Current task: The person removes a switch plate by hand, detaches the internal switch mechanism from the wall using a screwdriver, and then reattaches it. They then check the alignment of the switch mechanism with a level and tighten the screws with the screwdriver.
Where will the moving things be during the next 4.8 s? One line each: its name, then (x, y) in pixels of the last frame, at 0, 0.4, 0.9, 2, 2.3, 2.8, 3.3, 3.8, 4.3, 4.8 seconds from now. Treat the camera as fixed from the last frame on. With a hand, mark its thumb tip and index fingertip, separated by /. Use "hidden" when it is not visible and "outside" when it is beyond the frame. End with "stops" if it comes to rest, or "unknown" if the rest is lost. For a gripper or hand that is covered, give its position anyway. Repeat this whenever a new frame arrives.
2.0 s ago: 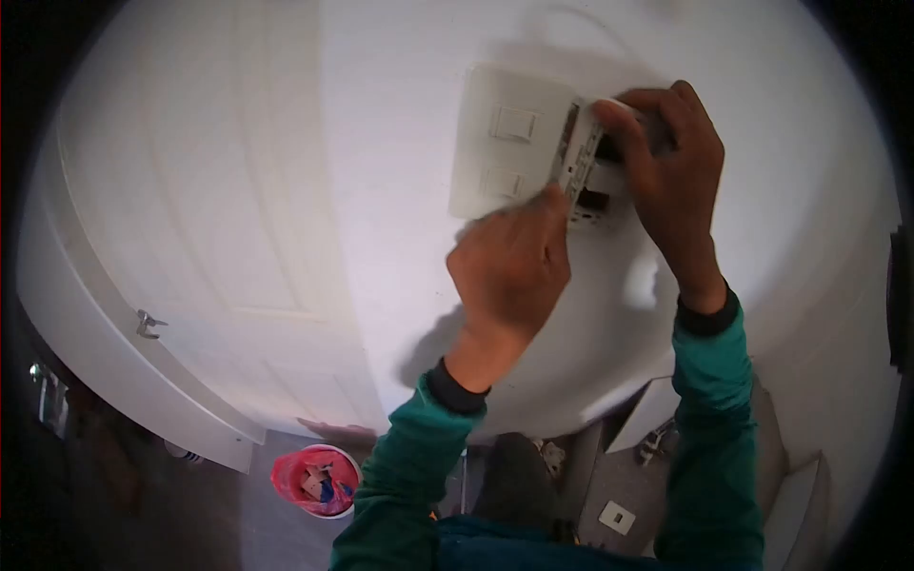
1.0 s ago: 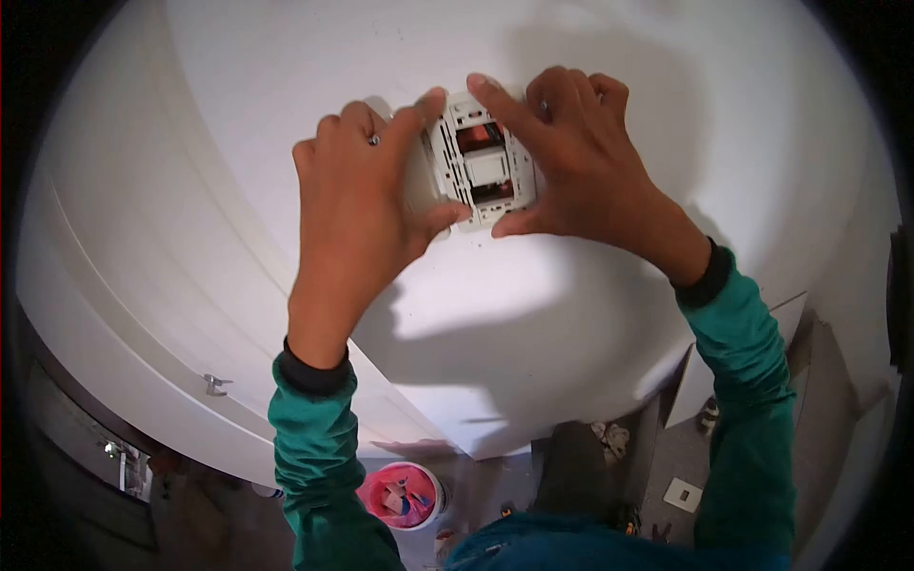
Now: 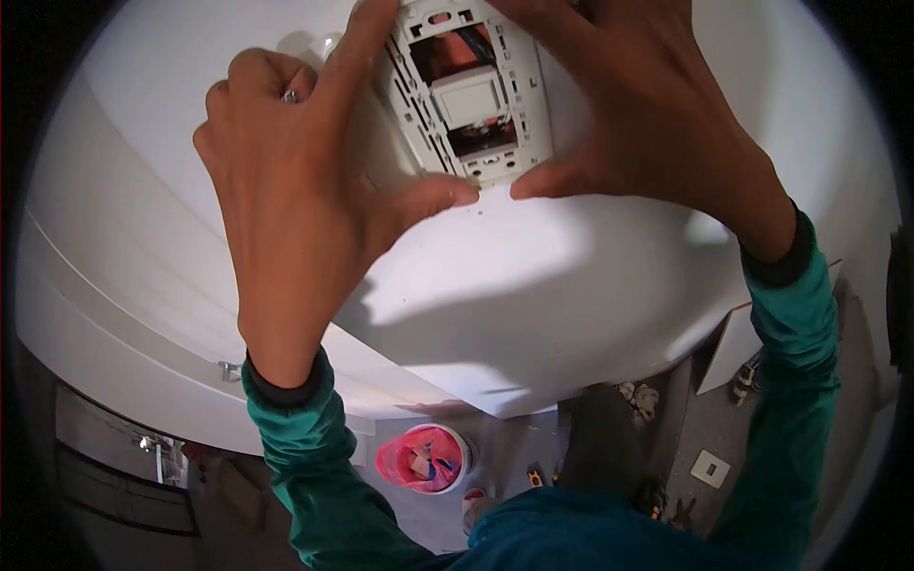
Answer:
small silver screw: (291, 97) (312, 105) (311, 111) (344, 95) (353, 99) (346, 100) (348, 93) (437, 345) (479, 442) (497, 481)
left hand: (464, 205)/(388, 8) (476, 201)/outside (502, 205)/(410, 3) (501, 204)/outside (489, 210)/outside (495, 210)/outside (472, 200)/(429, 1) (349, 216)/(205, 123) (501, 480)/(507, 478) (473, 467)/(501, 452)
right hand: (530, 136)/outside (535, 168)/outside (534, 194)/outside (529, 199)/outside (531, 203)/outside (547, 195)/outside (548, 182)/outside (552, 183)/outside (539, 482)/(536, 483) (515, 470)/(510, 456)

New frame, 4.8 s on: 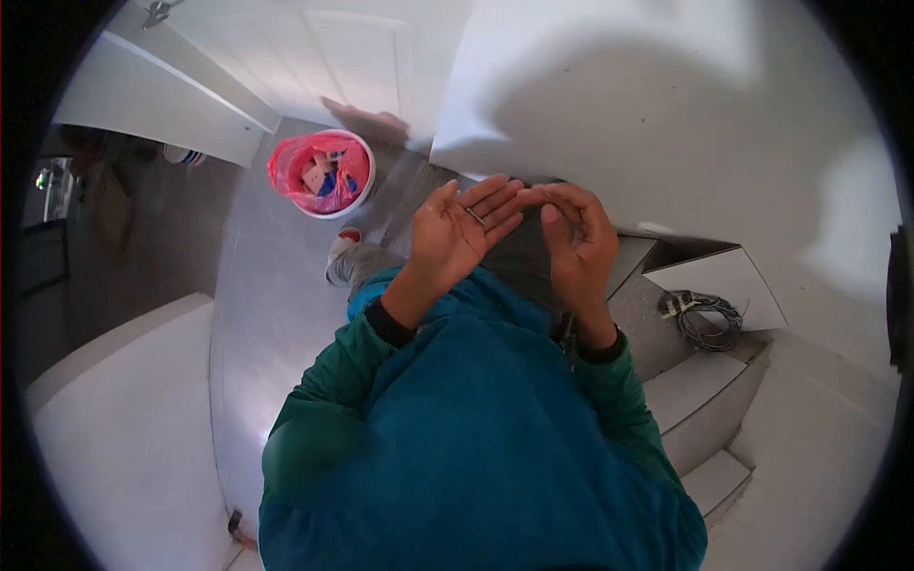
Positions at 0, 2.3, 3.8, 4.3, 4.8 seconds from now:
left hand: (450, 180)/(499, 179) (307, 201)/(313, 200) unknown

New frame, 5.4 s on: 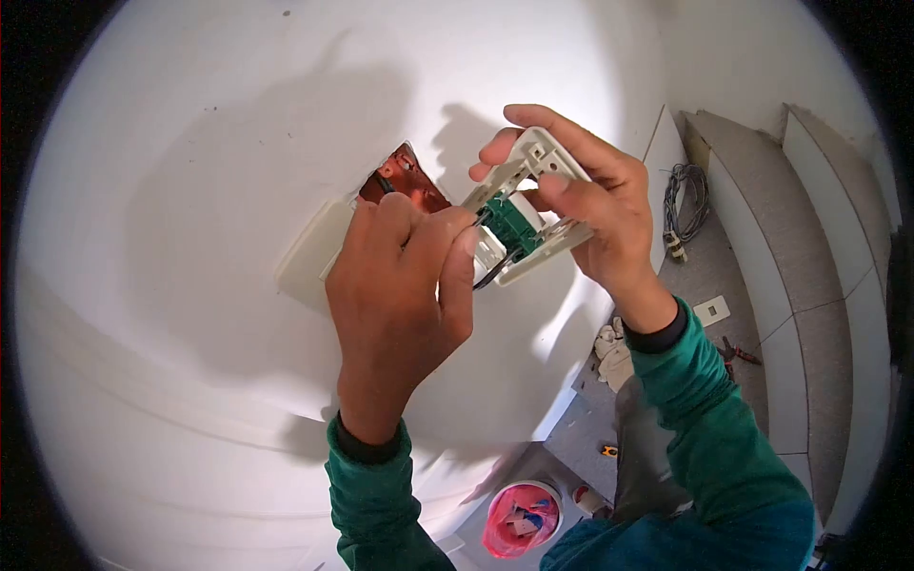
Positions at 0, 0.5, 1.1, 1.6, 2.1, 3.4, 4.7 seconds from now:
white switch mechanism with mounting frame: (527, 211) (536, 230) (539, 221) (530, 200) (493, 169) (442, 190) (407, 194)
left hand: (456, 235)/(461, 226) (469, 239)/(467, 233) (476, 271)/(476, 257) (469, 275)/(447, 230) (431, 257)/(411, 234) (490, 307)/(420, 254) (509, 392)/(542, 356)
right hand: (550, 178)/(507, 114) (575, 184)/(496, 154) (581, 130)/(502, 140) (527, 130)/(515, 116) (477, 252)/(449, 82) (401, 243)/(405, 123) (553, 415)/(546, 405)

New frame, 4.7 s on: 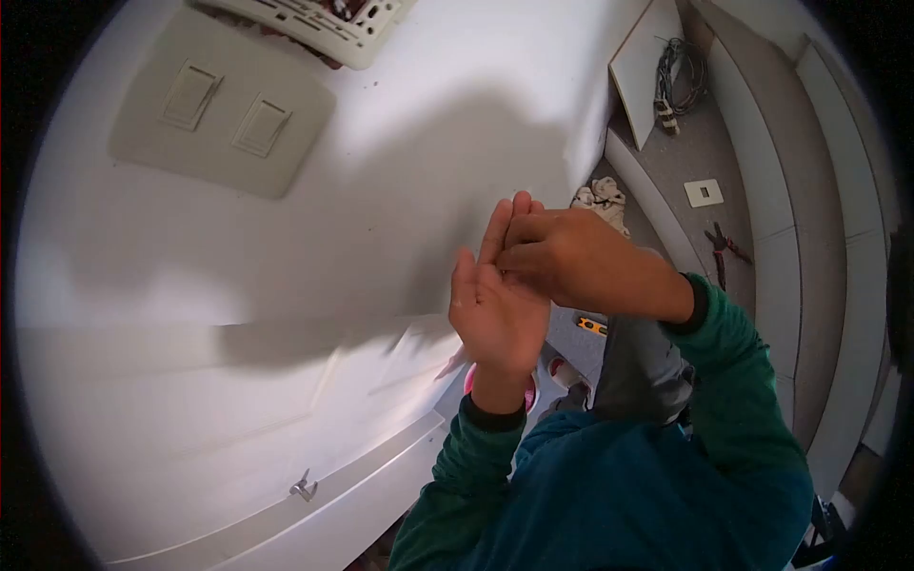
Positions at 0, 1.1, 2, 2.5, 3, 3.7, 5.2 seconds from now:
white switch mechanism with mounting frame: (321, 14) (335, 3) (304, 33) (304, 37) (285, 39) (308, 37) (315, 31)

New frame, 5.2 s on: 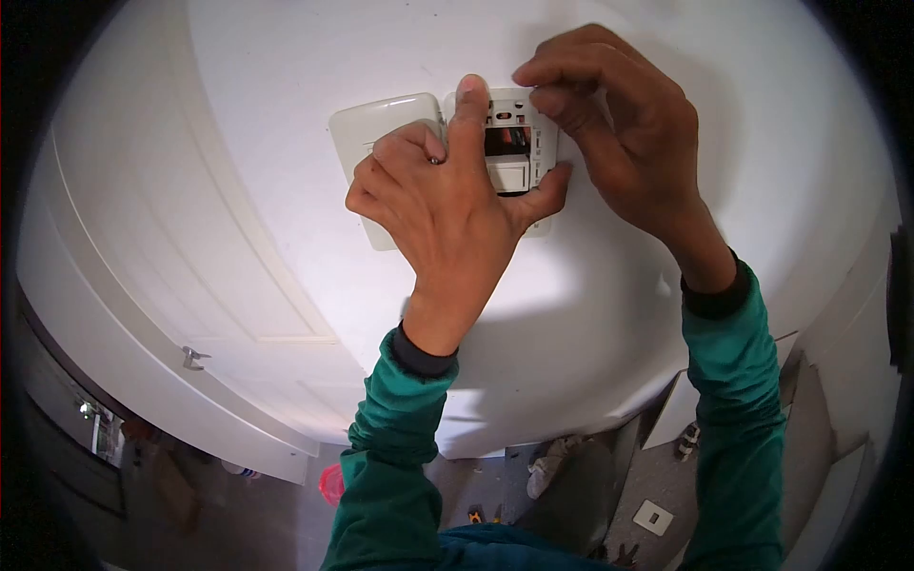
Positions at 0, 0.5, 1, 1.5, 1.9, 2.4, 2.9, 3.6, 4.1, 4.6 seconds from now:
white switch mechanism with mounting frame: (510, 168) (512, 168) (516, 168) (515, 169) (515, 167) (515, 166) (515, 169) hidden hidden (530, 162)
left hand: (552, 177)/(480, 90) (546, 181)/(478, 89) (549, 182)/(486, 94) (549, 187)/(486, 95) (547, 186)/(483, 87) (551, 186)/(482, 83) (544, 187)/(482, 96) (572, 165)/(482, 85) (562, 139)/(489, 84) (558, 174)/(480, 90)
right hand: (538, 122)/(525, 75) (530, 151)/(513, 111) (529, 152)/(517, 116) (510, 136)/(507, 99) (541, 164)/(521, 112) (541, 162)/(516, 111) (530, 161)/(510, 106) (547, 105)/(536, 92) (507, 116)/(552, 120) (520, 131)/(518, 119)

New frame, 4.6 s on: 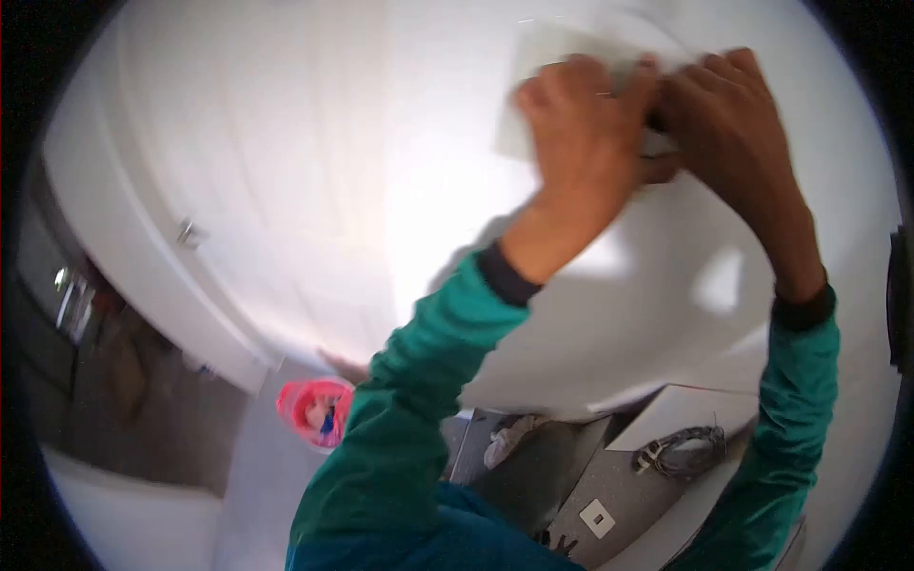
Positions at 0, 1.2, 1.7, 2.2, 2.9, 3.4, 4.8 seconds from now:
white switch mechanism with mounting frame: (657, 140) (637, 135) (638, 136) (631, 133) (640, 136) (645, 137) hidden
left hand: (667, 160)/(650, 67) (661, 158)/(640, 70) (505, 277)/(509, 271) (531, 272)/(542, 280) (577, 217)/(615, 201) (588, 199)/(608, 191) (594, 197)/(626, 191)
right hand: (663, 113)/(670, 104) (633, 207)/(689, 93) (634, 192)/(692, 104) (631, 185)/(685, 107) (635, 185)/(697, 107) (631, 191)/(696, 104) unknown

